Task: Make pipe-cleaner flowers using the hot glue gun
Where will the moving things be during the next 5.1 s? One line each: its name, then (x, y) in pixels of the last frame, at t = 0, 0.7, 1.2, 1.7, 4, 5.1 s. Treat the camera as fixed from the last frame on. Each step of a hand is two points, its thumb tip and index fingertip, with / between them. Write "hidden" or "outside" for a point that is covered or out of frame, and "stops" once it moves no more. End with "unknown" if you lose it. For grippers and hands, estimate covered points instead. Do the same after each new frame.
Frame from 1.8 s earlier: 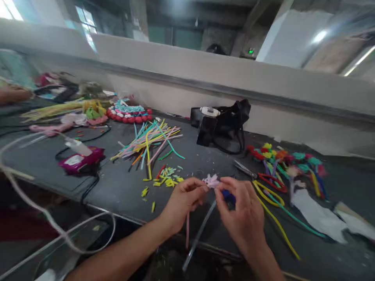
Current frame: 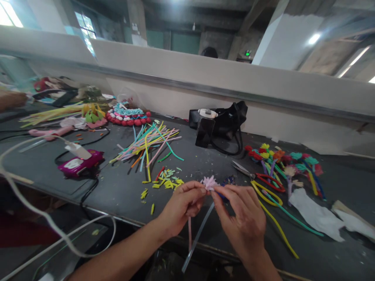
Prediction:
pink pipe-cleaner flower with stem: (209, 185) (209, 186) (210, 185) (201, 175) (195, 172) (199, 174)
blue hot glue gun: (226, 197) (226, 197) (226, 197) (226, 197) hidden (228, 208)
left hand: (207, 191)/(205, 194) (211, 194)/(210, 198) (210, 188)/(212, 198) (201, 180)/(204, 190) (195, 176)/(196, 184) (198, 179)/(196, 187)
right hand: (217, 193)/(215, 189) (220, 193)/(218, 195) (227, 194)/(229, 190) (227, 190)/(227, 187) unknown

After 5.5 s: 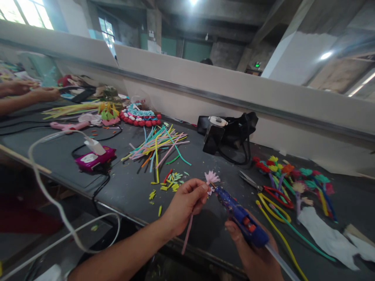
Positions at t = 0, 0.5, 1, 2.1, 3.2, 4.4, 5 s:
pink pipe-cleaner flower with stem: (211, 180) (211, 180) (205, 176) (205, 176) (209, 179) (214, 187) (216, 189)
blue hot glue gun: (241, 217) (240, 217) (255, 216) hidden (237, 208) stops
left hand: (210, 186)/(207, 193) (209, 185)/(208, 192) (204, 181)/(204, 188) (204, 181)/(204, 188) (208, 184)/(205, 190) (212, 192)/(210, 196) (212, 194)/(211, 199)
right hand: (227, 224)/(230, 228) (227, 224)/(230, 225) (240, 215)/(247, 211) (215, 189)/(210, 186) (222, 192)/(216, 189) (222, 193)/(223, 196) (225, 196)/(226, 199)

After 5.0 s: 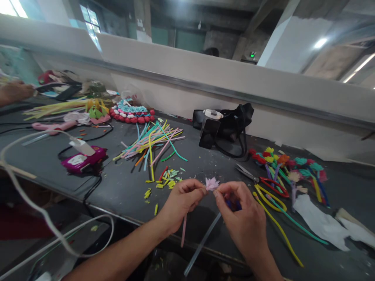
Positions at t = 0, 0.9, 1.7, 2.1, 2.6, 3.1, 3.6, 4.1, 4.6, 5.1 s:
pink pipe-cleaner flower with stem: (211, 185) (206, 176) (198, 172) (195, 170) (199, 174) (201, 174) stops
blue hot glue gun: (233, 205) (233, 205) (235, 202) (261, 200) (230, 214) (227, 213) (230, 209) (233, 208) (234, 209) (230, 211)
left hand: (208, 190)/(206, 195) (204, 181)/(207, 189) (195, 177)/(199, 184) (195, 178)/(196, 183) (199, 180)/(201, 187) stops
right hand: (221, 191)/(222, 194) (235, 194)/(238, 190) (238, 205)/(240, 198) (265, 204)/(249, 202) (226, 215)/(221, 212) (224, 218)/(221, 217) (226, 223)/(223, 214) (231, 225)/(224, 215) (231, 226)/(221, 216) (225, 221)/(225, 214)

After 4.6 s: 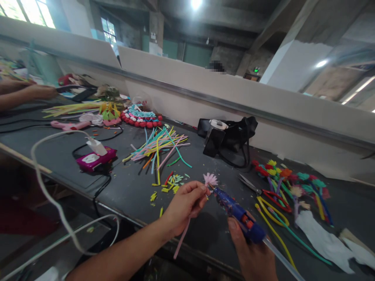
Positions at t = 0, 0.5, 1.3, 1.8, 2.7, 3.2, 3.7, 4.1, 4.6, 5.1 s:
pink pipe-cleaner flower with stem: (210, 181) (210, 181) (203, 175) (202, 172) (202, 173) (217, 182) (212, 177) (215, 182) (219, 188) (222, 191)
blue hot glue gun: (240, 216) (238, 216) (243, 205) (242, 207) stops
small pink pipe-cleaner piece: hidden hidden hidden hidden hidden (218, 190) (210, 184) (216, 197) (222, 197) (223, 197)
left hand: (208, 186)/(209, 194) (208, 186)/(209, 194) (203, 182)/(203, 188) (201, 179)/(202, 185) (202, 180)/(203, 186) (219, 190)/(213, 196) (216, 186)/(209, 194) (217, 190)/(210, 200) (220, 194)/(217, 202) (224, 199)/(219, 208)
right hand: (234, 235)/(225, 224) (230, 229)/(229, 223) (240, 209)/(244, 204) (245, 209)/(248, 204) (208, 192)/(206, 193) (220, 200)/(218, 200) (232, 204)/(229, 202) (222, 205)/(221, 199) (231, 200)/(231, 204) (231, 199)/(230, 203)

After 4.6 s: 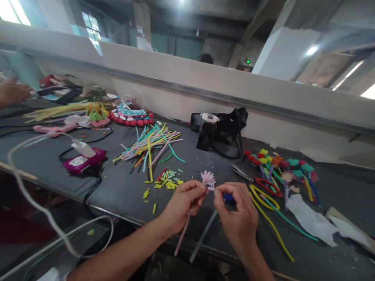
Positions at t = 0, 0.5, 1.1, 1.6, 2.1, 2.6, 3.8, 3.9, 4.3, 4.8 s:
left hand: (208, 186)/(207, 194) (212, 191)/(208, 199) (214, 193)/(210, 200) (214, 193)/(210, 200) (212, 192)/(209, 199) (212, 193)/(211, 196) (212, 192)/(213, 197) (211, 191)/(213, 196) (211, 191)/(210, 199) (213, 193)/(211, 200)
right hand: (219, 191)/(219, 195) (219, 190)/(219, 193) (219, 190)/(219, 192) (219, 190)/(219, 194) (219, 189)/(218, 191) (213, 192)/(216, 187) (224, 192)/(226, 184) (223, 193)/(225, 187) (218, 192)/(218, 189) (219, 192)/(218, 192)

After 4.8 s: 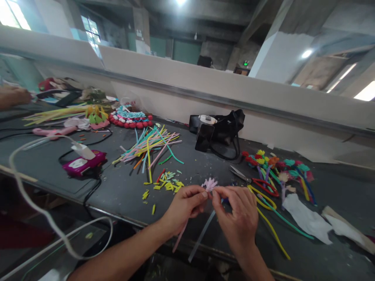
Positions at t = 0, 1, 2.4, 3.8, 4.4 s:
pink pipe-cleaner flower with stem: (209, 186) (198, 175) (191, 169) (198, 176) (198, 175)
blue hot glue gun: (225, 201) (228, 196) (255, 195) (229, 206) (229, 206)
left hand: (211, 193)/(209, 200) (199, 181)/(199, 189) (189, 176)/(192, 182) (197, 181)/(198, 188) (198, 181)/(198, 187)
right hand: (217, 192)/(216, 192) (225, 192)/(227, 185) (255, 195)/(246, 185) (221, 214)/(222, 210) (221, 214)/(222, 209)

